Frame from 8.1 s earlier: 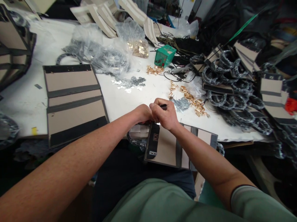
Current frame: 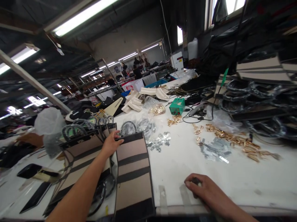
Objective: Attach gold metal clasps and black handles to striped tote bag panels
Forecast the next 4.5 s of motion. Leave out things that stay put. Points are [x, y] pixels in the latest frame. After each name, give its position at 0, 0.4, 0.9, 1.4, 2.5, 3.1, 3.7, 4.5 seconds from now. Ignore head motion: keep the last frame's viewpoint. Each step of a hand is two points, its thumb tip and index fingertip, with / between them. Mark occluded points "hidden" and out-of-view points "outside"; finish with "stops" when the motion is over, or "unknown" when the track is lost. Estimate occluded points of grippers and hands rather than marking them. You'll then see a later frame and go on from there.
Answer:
striped tote bag panel with handles: [134, 176] [140, 192] outside outside outside [168, 219] outside [162, 220]
metal hand pressing tool: [197, 182] [205, 182] outside outside outside outside hidden hidden
left hand: [123, 140]/[119, 132] [136, 166]/[138, 159] outside outside [198, 183]/[195, 182] [201, 198]/[198, 185] [201, 209]/[200, 189] [201, 206]/[199, 188]
right hand: [185, 181]/[186, 188] [187, 184]/[183, 161] outside outside outside outside [208, 197]/[201, 185] [208, 202]/[200, 187]

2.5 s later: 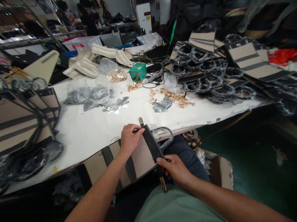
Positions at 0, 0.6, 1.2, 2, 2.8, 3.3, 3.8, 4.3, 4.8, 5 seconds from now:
metal hand pressing tool: [167, 162] [166, 146] hidden hidden hidden hidden hidden hidden hidden hidden
narrow silver backing plate: hidden hidden hidden hidden hidden [167, 109] [142, 131] stops
left hand: [142, 129]/[141, 129] [143, 137]/[143, 130] [142, 143]/[143, 132] [142, 142]/[143, 132] [142, 141]/[141, 131] [142, 141]/[141, 132] [142, 140]/[141, 132] [140, 135]/[141, 131] stops
right hand: [156, 158]/[161, 170] [158, 146]/[157, 144] [147, 135]/[145, 130] [147, 137]/[144, 131] [167, 111]/[167, 111] [166, 111]/[166, 112] [142, 132]/[142, 132] [143, 131]/[142, 130] [130, 113]/[131, 113] [125, 106]/[123, 103]

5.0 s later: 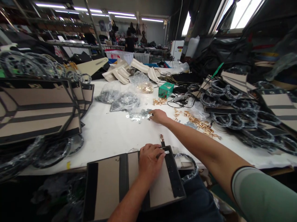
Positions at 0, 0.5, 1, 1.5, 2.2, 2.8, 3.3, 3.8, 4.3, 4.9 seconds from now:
metal hand pressing tool: hidden hidden [176, 130] [179, 161] [179, 162] [183, 160] [188, 157] [175, 146] [176, 144] [171, 144]
square silver backing plate: hidden [152, 115] [169, 135] [172, 167] stops
left hand: [163, 154]/[165, 154] [163, 154]/[165, 154] [165, 153]/[166, 153] [165, 153]/[166, 152] [166, 153]/[166, 152] [166, 153]/[166, 152] [165, 151]/[166, 152] [165, 151]/[166, 151] [164, 151]/[162, 147] [164, 152]/[157, 154]
right hand: [151, 118]/[149, 114] [152, 118]/[152, 116] [170, 137]/[167, 134] [172, 168]/[172, 164] [171, 168]/[172, 165] [172, 168]/[170, 166] [186, 140]/[181, 138] [176, 127]/[174, 129] [168, 140]/[168, 144] [167, 135]/[171, 146]

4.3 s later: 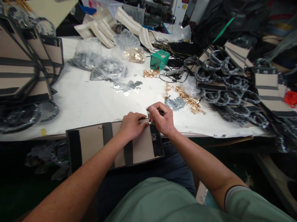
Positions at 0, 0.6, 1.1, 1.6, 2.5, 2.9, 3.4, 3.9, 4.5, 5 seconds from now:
metal hand pressing tool: [159, 113] [153, 112] [153, 113] [148, 116] [158, 114] [160, 113] [165, 132] [165, 124] stops
left hand: [148, 123]/[147, 119] [148, 123]/[141, 125] [148, 123]/[141, 124] unknown
right hand: [150, 108]/[150, 113] [149, 102]/[153, 115] [142, 106]/[148, 116] [136, 114]/[145, 120] [154, 102]/[159, 112] [153, 104]/[157, 113] [164, 119]/[168, 128] [162, 112]/[165, 121] [161, 111]/[164, 119] [167, 111]/[169, 119]

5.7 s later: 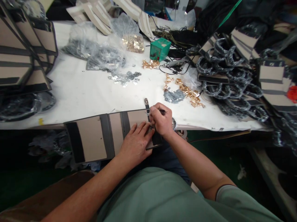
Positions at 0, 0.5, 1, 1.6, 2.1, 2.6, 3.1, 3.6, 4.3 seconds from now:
striped tote bag panel with handles: [114, 136] [115, 137] [114, 135] [115, 138] [134, 164] [231, 158] [175, 139] [175, 135] [176, 133]
metal hand pressing tool: [158, 116] [142, 118] [160, 119] [170, 165] hidden hidden hidden hidden [159, 117]
narrow silver backing plate: [150, 114] [150, 114] [150, 114] [149, 115] [148, 124] [147, 135] [146, 147] [146, 141] [147, 142]
right hand: [152, 107]/[155, 115] [131, 117]/[139, 124] [153, 110]/[158, 119] [162, 138]/[160, 144] [178, 174]/[173, 161] unknown

